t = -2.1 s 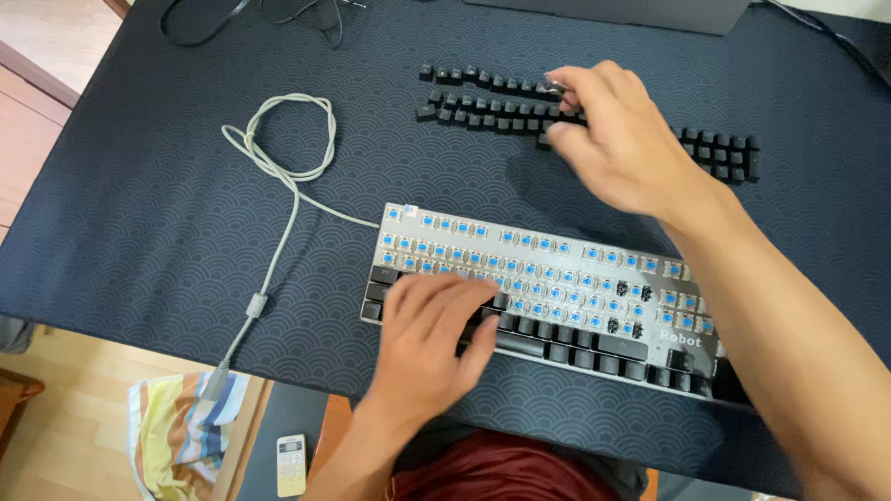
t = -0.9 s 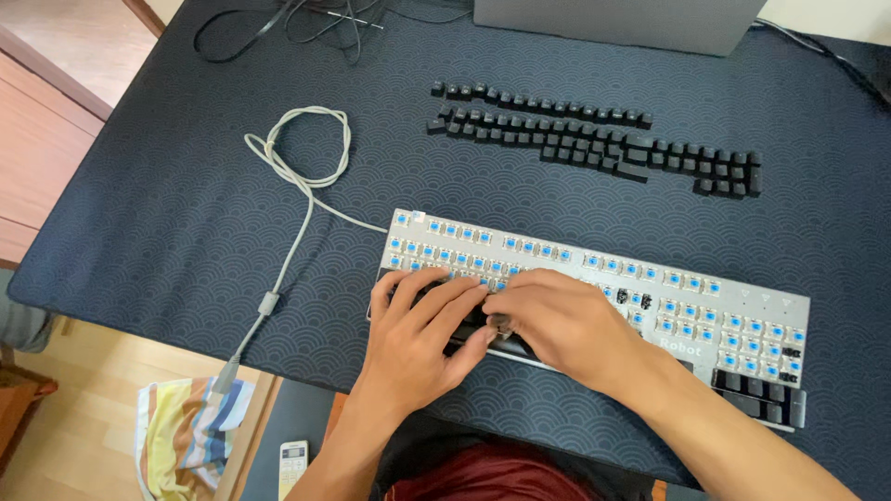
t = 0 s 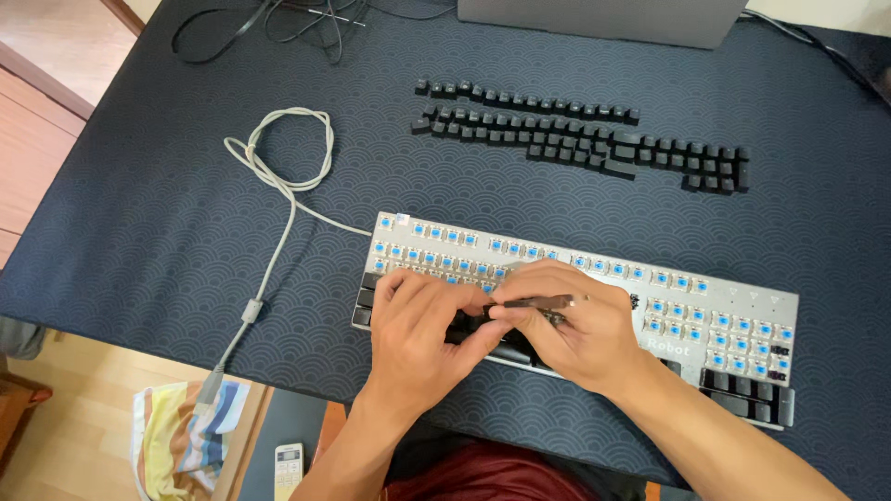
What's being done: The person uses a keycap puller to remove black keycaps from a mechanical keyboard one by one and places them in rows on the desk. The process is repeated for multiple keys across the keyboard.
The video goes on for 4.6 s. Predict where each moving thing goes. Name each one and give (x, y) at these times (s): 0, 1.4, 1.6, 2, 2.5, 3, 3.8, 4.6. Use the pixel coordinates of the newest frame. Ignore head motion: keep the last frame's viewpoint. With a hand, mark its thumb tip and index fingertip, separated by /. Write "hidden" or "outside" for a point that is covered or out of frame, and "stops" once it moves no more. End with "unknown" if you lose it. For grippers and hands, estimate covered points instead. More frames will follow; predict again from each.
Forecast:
keycap puller: (532, 302) (514, 157) (519, 157) (518, 155) (588, 97) (570, 250) (523, 276) (453, 319)
small black keycap: (486, 312) hidden hidden hidden (516, 148) stops
left hand: (504, 309)/(483, 310) (451, 297)/(453, 275) (453, 298)/(455, 274) (452, 299)/(449, 279) (453, 296)/(456, 290) (447, 312)/(442, 288) (462, 320)/(453, 291) (457, 319)/(445, 291)
right hand: (503, 307)/(500, 303) (508, 169)/(503, 147) (511, 165)/(509, 158) (515, 158)/(509, 153) (589, 105)/(559, 72) (533, 235)/(495, 223) (497, 295)/(500, 285) (459, 309)/(449, 299)

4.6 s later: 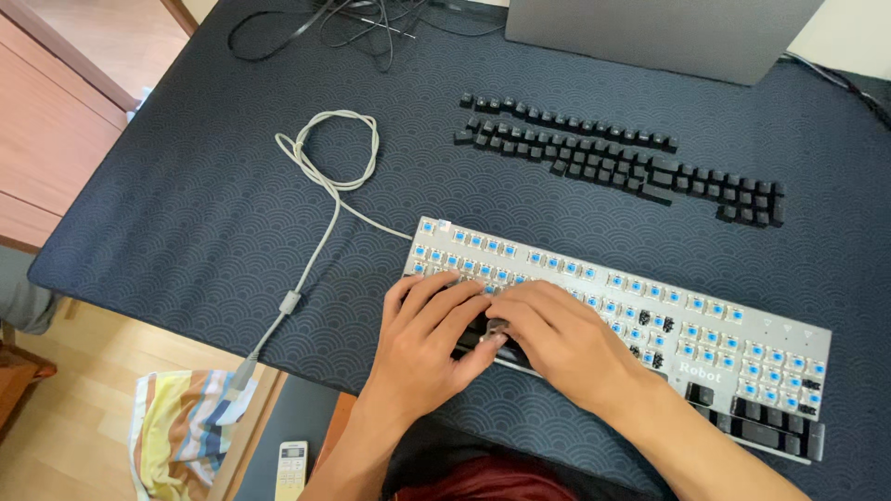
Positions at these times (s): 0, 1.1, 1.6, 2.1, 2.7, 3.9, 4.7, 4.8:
keycap puller: (496, 328) (549, 301) (582, 272) (583, 271) (579, 278) (545, 276) (460, 324) (480, 312)
small black keycap: hidden (509, 305) (521, 287) (520, 205) (544, 169) (547, 162) stops
left hand: (499, 328)/(490, 300) (519, 312)/(510, 293) (517, 296)/(524, 273) (523, 206)/(531, 188) (533, 172)/(537, 170) (494, 217)/(517, 211) (486, 322)/(479, 293) (486, 320)/(482, 291)
right hand: (502, 319)/(493, 309) (521, 297)/(513, 296) (541, 270)/(549, 260) (549, 269)/(555, 263) (543, 275)/(548, 272) (527, 285)/(524, 279) (480, 304)/(469, 306) (486, 302)/(477, 296)

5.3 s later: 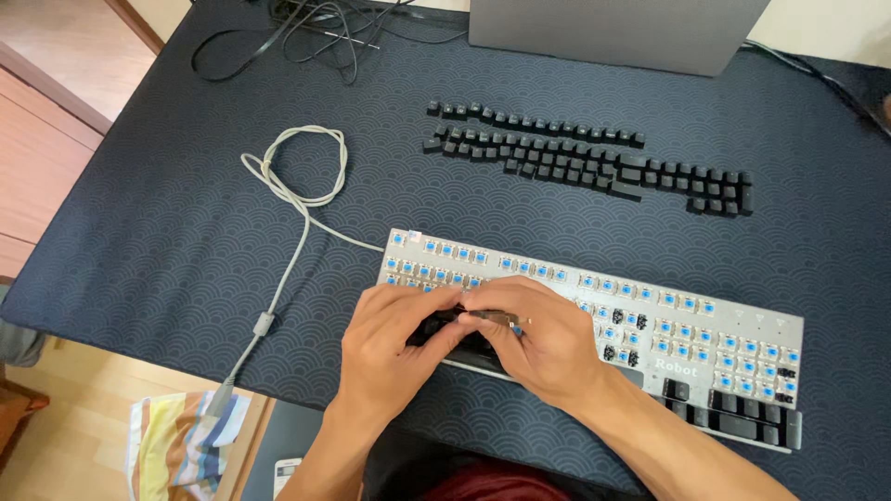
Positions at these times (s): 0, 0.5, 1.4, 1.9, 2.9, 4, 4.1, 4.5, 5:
keycap puller: (487, 317) (497, 307) (524, 283) (520, 282) (466, 285) (442, 320) (467, 303) (465, 290) (476, 267)
small black keycap: hidden (460, 315) (488, 208) (499, 168) stops
left hand: (468, 319)/(454, 292) (469, 318)/(462, 284) (483, 190)/(479, 178) (490, 172)/(497, 169) (365, 308)/(423, 281) (446, 325)/(439, 288) (453, 324)/(440, 294) (449, 316)/(427, 295) (463, 311)/(439, 289)
right hand: (469, 317)/(469, 304) (484, 310)/(486, 313) (498, 283)/(501, 279) (492, 282)/(505, 275) (455, 300)/(471, 303) (444, 309)/(426, 308) (443, 303)/(432, 302) (444, 293)/(440, 293) (452, 279)/(452, 278)

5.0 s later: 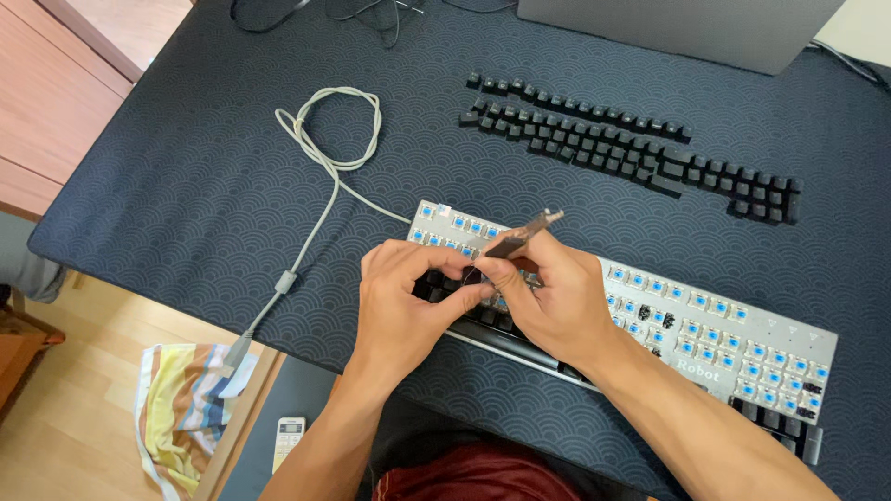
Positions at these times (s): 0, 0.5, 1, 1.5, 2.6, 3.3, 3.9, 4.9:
keycap puller: (508, 245) (508, 245) (536, 223) (527, 228) (519, 238) (421, 294) (468, 266) (501, 234)
small black keycap: (472, 276) (475, 272) (464, 253) (493, 177) (523, 143) stops
left hand: (488, 289)/(467, 264) (493, 282)/(475, 261) (476, 260)/(475, 244) (500, 191)/(502, 173) (509, 126)/(513, 123) (458, 313)/(448, 257) (455, 289)/(451, 260) (466, 170)/(456, 159)
right hand: (482, 255)/(483, 254) (491, 251)/(488, 255) (517, 225)/(518, 231) (506, 237)/(509, 235) (502, 244)/(505, 236) (432, 285)/(427, 282) (455, 265)/(443, 263) (477, 239)/(482, 241)

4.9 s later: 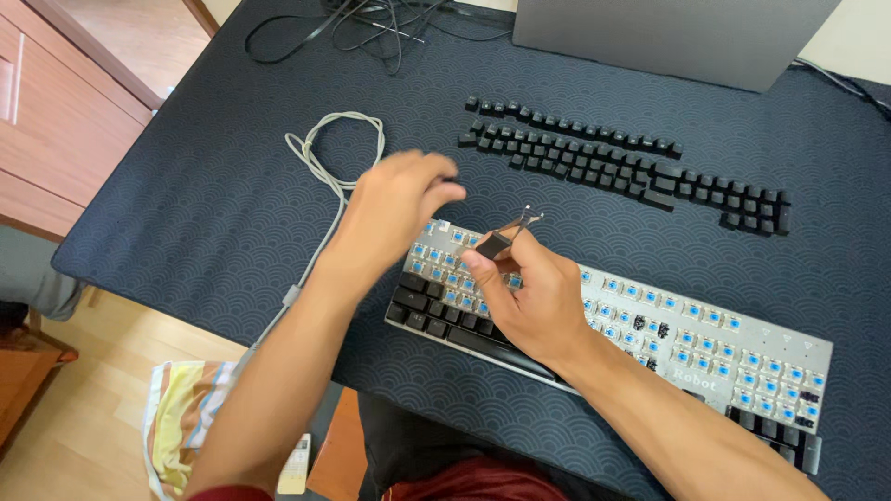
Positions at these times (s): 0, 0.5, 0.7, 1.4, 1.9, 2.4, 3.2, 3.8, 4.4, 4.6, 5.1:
keycap puller: (494, 245) (484, 248) (482, 251) (478, 251) (441, 268) (418, 292) (443, 278) (479, 237) (492, 229) stops
small black keycap: (433, 289) (433, 289) (433, 289) (433, 289) hidden hidden hidden (406, 284) (471, 162) (490, 156) (490, 154)
left hand: (462, 186)/(453, 175) (496, 164)/(493, 161) (502, 162)/(501, 162) (459, 154)/(464, 152) (403, 274)/(425, 264) (411, 293)/(421, 256) (435, 289)/(421, 259) (441, 265)/(445, 253) (465, 170)/(474, 158) (479, 158)/(488, 155) (461, 149)/(462, 146)
right hand: (472, 250)/(477, 252) (465, 260)/(473, 261) (465, 259)/(474, 263) (461, 259)/(464, 253) (436, 277)/(437, 272) (423, 285)/(410, 278) (421, 276)/(412, 269) (452, 241)/(466, 234) (464, 233)/(475, 224) (461, 236)/(472, 226) (468, 241)/(478, 225)

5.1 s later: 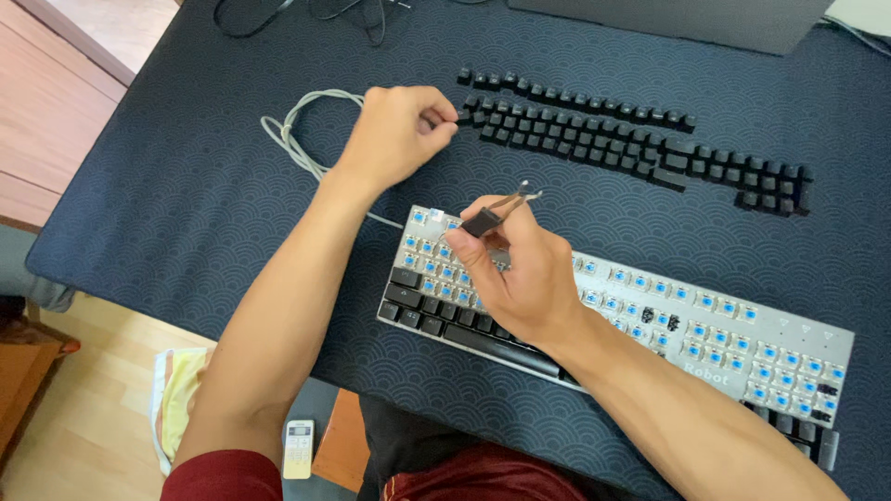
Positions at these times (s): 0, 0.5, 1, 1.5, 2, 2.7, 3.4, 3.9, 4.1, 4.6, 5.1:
keycap puller: (482, 223) (448, 277) (398, 277) (403, 245) (504, 216) (459, 373) (454, 374) (447, 289) (424, 328) (393, 294) (391, 303)
wide black keycap: (405, 277) (405, 277) (401, 267) (396, 258) (430, 166) (459, 131) stops
left hand: (451, 129)/(452, 126) (384, 283)/(400, 252) (388, 291)/(394, 265) (392, 270)/(392, 246) (429, 169)/(429, 153) (454, 139)/(454, 128) (451, 133)/(446, 114) (394, 296)/(405, 275) (391, 306)/(397, 269) (377, 304)/(388, 286) (358, 308)/(382, 300)
right hand: (458, 236)/(470, 218) (458, 258)/(440, 284) (407, 300)/(426, 276) (388, 276)/(419, 271) (469, 264)/(476, 225) (443, 334)/(441, 326) (427, 352)/(440, 326) (467, 291)/(468, 285) (379, 392)/(411, 285) (394, 319)/(429, 280) (393, 320)/(424, 295)

